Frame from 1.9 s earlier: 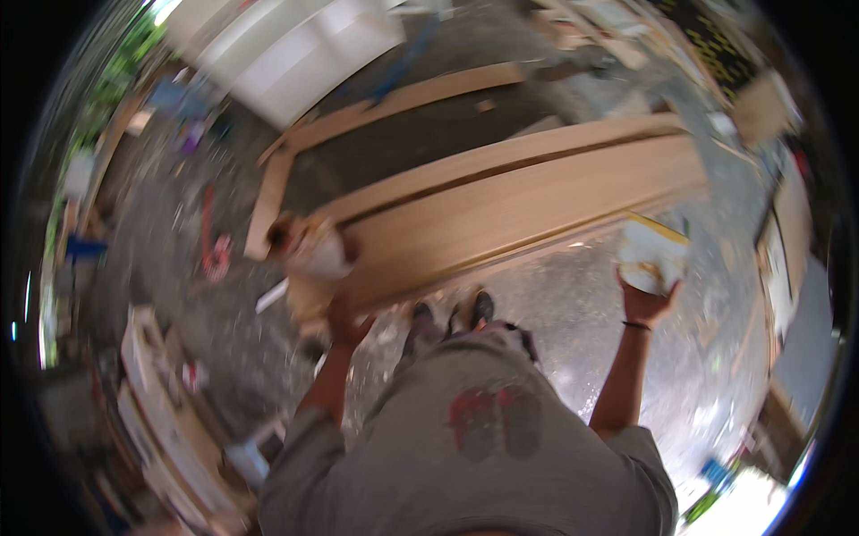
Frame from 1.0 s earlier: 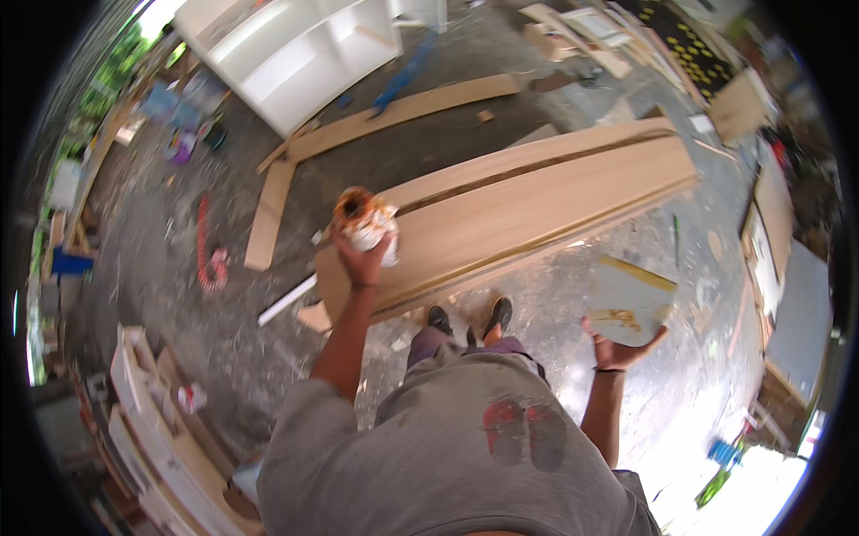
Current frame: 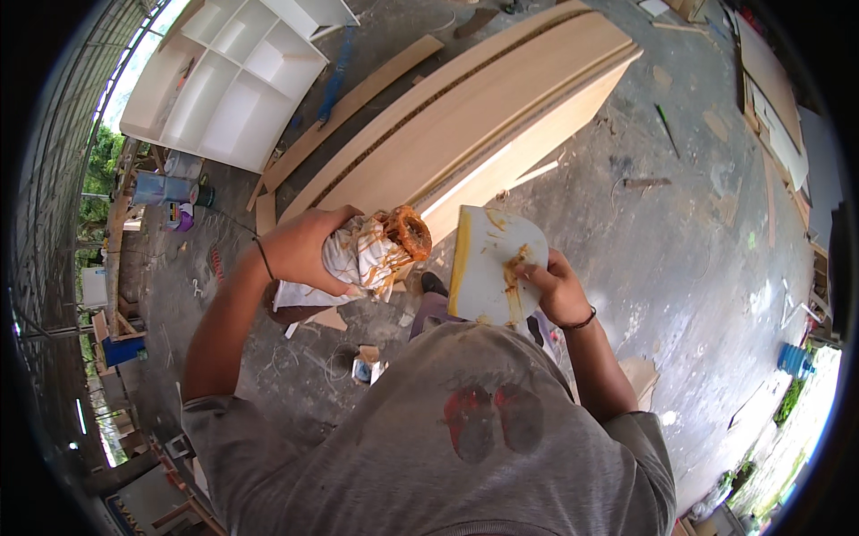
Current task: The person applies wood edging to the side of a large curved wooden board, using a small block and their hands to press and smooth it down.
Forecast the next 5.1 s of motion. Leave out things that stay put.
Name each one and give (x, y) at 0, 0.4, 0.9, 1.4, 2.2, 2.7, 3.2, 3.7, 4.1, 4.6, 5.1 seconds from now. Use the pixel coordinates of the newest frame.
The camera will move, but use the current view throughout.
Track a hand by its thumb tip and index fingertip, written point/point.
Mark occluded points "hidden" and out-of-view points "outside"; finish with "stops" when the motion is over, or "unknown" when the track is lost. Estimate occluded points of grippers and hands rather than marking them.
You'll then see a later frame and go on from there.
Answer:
brown glue bottle wrapped in stained white paper: (352, 257) (353, 262) (359, 256) (368, 249) (358, 222) (345, 211) (306, 199) (307, 207) (291, 206) stops
white glue-stained spreader card: (497, 265) (484, 282) (483, 279) (488, 268) (465, 202) (476, 158) (684, 200) (702, 230) (726, 213) (715, 182) (685, 138)
left hand: (349, 290)/(361, 225) (342, 291)/(359, 232) (343, 290)/(357, 225) (353, 286)/(363, 216) (380, 249)/(378, 189) (382, 226)/(371, 177) (343, 204)/(312, 189) (320, 214)/(285, 218) (345, 242)/(316, 265) (611, 94)/(607, 73) (612, 87)/(613, 77)
right hand: (518, 271)/(505, 262) (503, 287)/(489, 272) (503, 289)/(487, 272) (507, 284)/(492, 253) (486, 228)/(460, 194) (515, 197)/(514, 141) (720, 267)/(701, 193) (734, 286)/(727, 218) (756, 257)/(740, 202) (743, 205)/(722, 168) (715, 149)/(688, 130)

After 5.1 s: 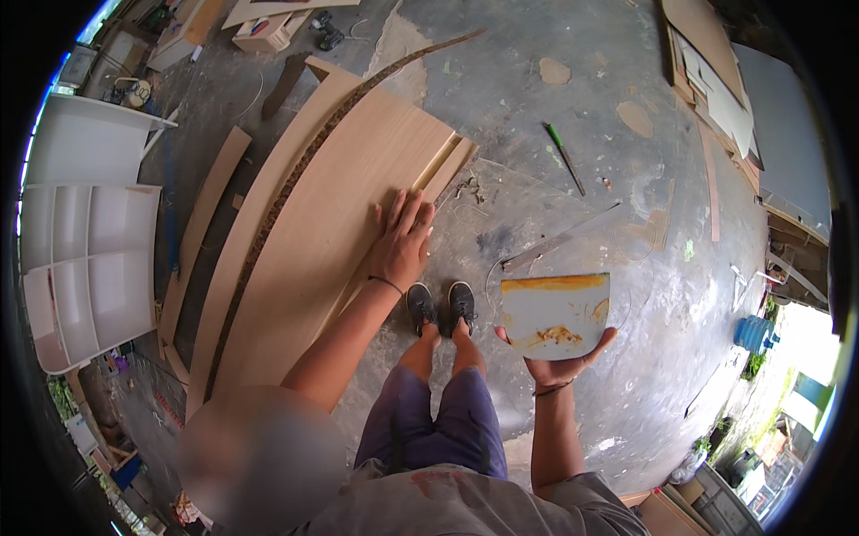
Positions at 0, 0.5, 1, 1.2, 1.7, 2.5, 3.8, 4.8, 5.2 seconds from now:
white glue-stained spreader card: (556, 315) (531, 189) (520, 178) (528, 180) (549, 187) (488, 196) stops
thin dark speckled edging strip: (338, 308) (345, 320) (352, 321) (358, 314) (366, 309) stops
left hand: (424, 233)/(427, 206) (408, 258)/(413, 231) (418, 250)/(413, 226) (440, 222)/(436, 202) (432, 229)/(434, 211) (431, 233)/(431, 217) (430, 235)/(437, 217) stops
right hand: (611, 333)/(568, 287) (599, 195)/(535, 161) (577, 177)/(520, 155) unknown

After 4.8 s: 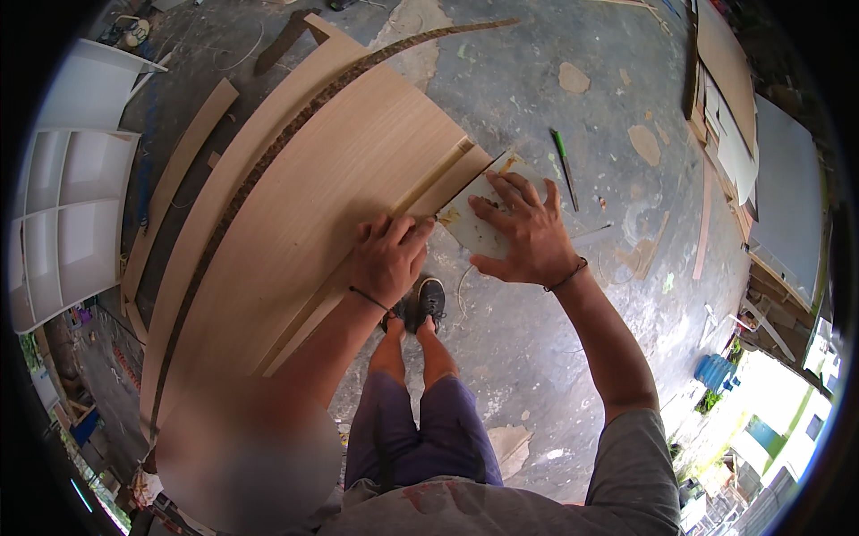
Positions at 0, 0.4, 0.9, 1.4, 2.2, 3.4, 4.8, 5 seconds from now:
white glue-stained spreader card: (493, 209) (496, 210) (512, 232) (495, 231) (458, 268) (455, 252) (461, 274) (453, 272)
thin dark speckled edging strip: (336, 304) (336, 305) (327, 314) (317, 331) (313, 341) stops
left hand: (421, 244)/(429, 223) (421, 243)/(431, 222) (424, 244)/(435, 222) (416, 250)/(418, 233) (388, 275)/(388, 266) (391, 276)/(392, 265) stops
right hand: (480, 259)/(478, 202) (486, 257)/(483, 200) (566, 257)/(499, 209) (532, 254)/(485, 207) (447, 323)/(441, 260) (443, 300)/(436, 247) (496, 306)/(456, 245) (484, 305)/(451, 242)

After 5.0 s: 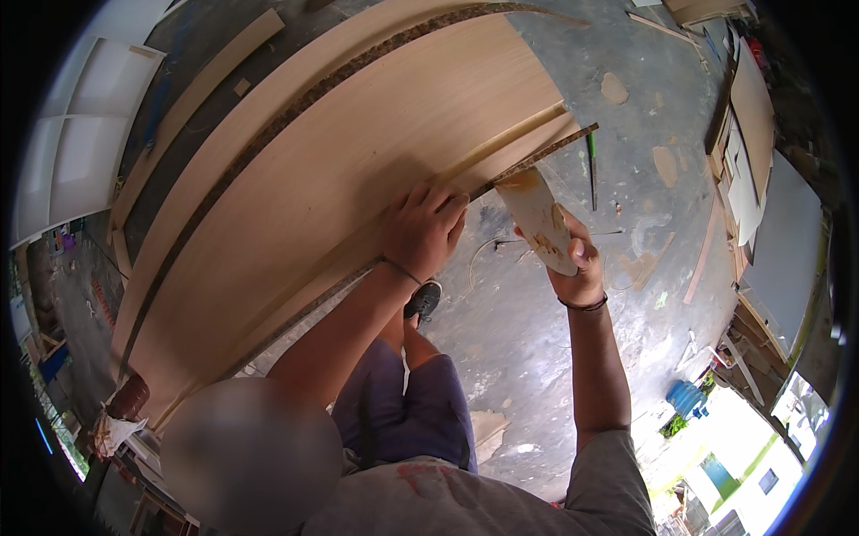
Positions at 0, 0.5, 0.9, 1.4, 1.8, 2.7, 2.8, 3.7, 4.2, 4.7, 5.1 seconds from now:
white glue-stained spreader card: (537, 218) (525, 222) (487, 247) (477, 236) (477, 232) (486, 249) (510, 256) (462, 255) (468, 277) (431, 281) (425, 270)
thin dark speckled edging strip: (354, 275) (337, 290) (343, 286) (343, 286) (342, 286) (344, 284) (347, 282) (321, 295) stops
left hand: (460, 213)/(463, 202) (396, 252)/(396, 244) (399, 248)/(400, 243) (401, 247)/(400, 242) (400, 249)/(401, 243) (400, 248)/(401, 244) (403, 247)/(403, 242) (343, 287)/(343, 276) (346, 286)/(351, 273) stops
right hand: (576, 249)/(529, 193) (545, 254)/(517, 191) (480, 301)/(486, 228) (455, 281)/(458, 228) (459, 279)/(459, 224) (473, 300)/(479, 233) (521, 301)/(501, 226) (487, 294)/(461, 222) (459, 332)/(459, 250) (418, 327)/(415, 276) (410, 316)/(407, 267)

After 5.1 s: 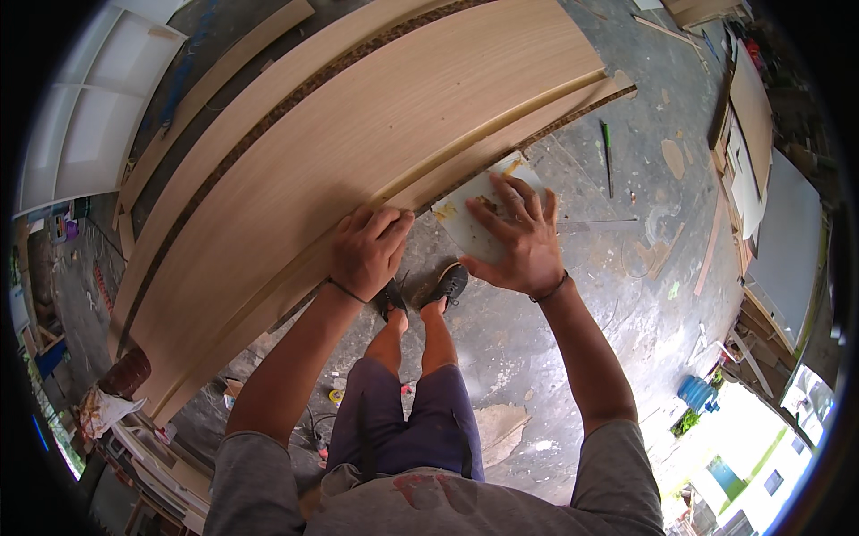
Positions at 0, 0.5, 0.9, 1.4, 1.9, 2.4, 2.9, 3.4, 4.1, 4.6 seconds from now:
white glue-stained spreader card: (490, 209) (490, 207) (492, 210) (503, 217) (474, 229) (466, 226) (448, 254) (446, 246) (444, 242) (464, 252)
left hand: (401, 235)/(410, 215) (401, 233)/(411, 215) (401, 234)/(409, 217) (402, 233)/(410, 218) (405, 233)/(413, 216) (365, 267)/(373, 247) (366, 263)/(374, 245) (370, 261)/(378, 245) stops
right hand: (471, 260)/(473, 204) (472, 259)/(474, 202) (472, 256)/(473, 200) (486, 266)/(495, 203) (489, 260)/(461, 200) (484, 264)/(461, 203) (431, 312)/(434, 245) (425, 293)/(423, 242) (423, 290)/(422, 237) (487, 287)/(459, 224)

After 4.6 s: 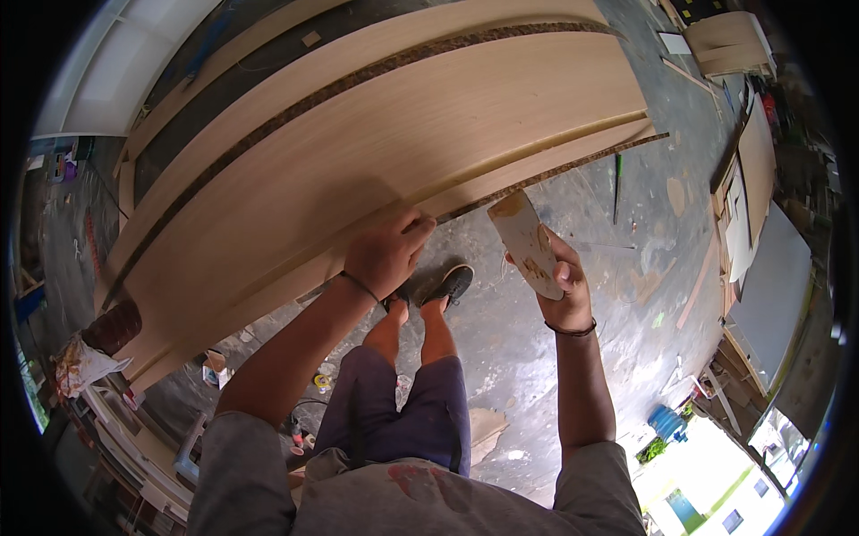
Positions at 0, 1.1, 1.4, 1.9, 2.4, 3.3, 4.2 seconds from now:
white glue-stained spreader card: (526, 243) (510, 230) (516, 223) (534, 198) (558, 192) (568, 193) (550, 202)
thin dark speckled edging strip: (432, 224) (397, 245) (369, 259) (310, 272) (284, 280) (274, 279) (307, 273)
left hand: (421, 239)/(430, 227) (355, 276)/(352, 260) (270, 333)/(263, 326) (180, 380)/(172, 374) (163, 368)/(140, 369) (161, 374)/(136, 365) (178, 361)/(158, 352)
right hand: (552, 274)/(516, 219) (537, 252)/(507, 205) (540, 241)/(510, 195) (571, 209)/(545, 181) (598, 199)/(568, 173) (610, 197)/(579, 172) (611, 211)/(579, 182)

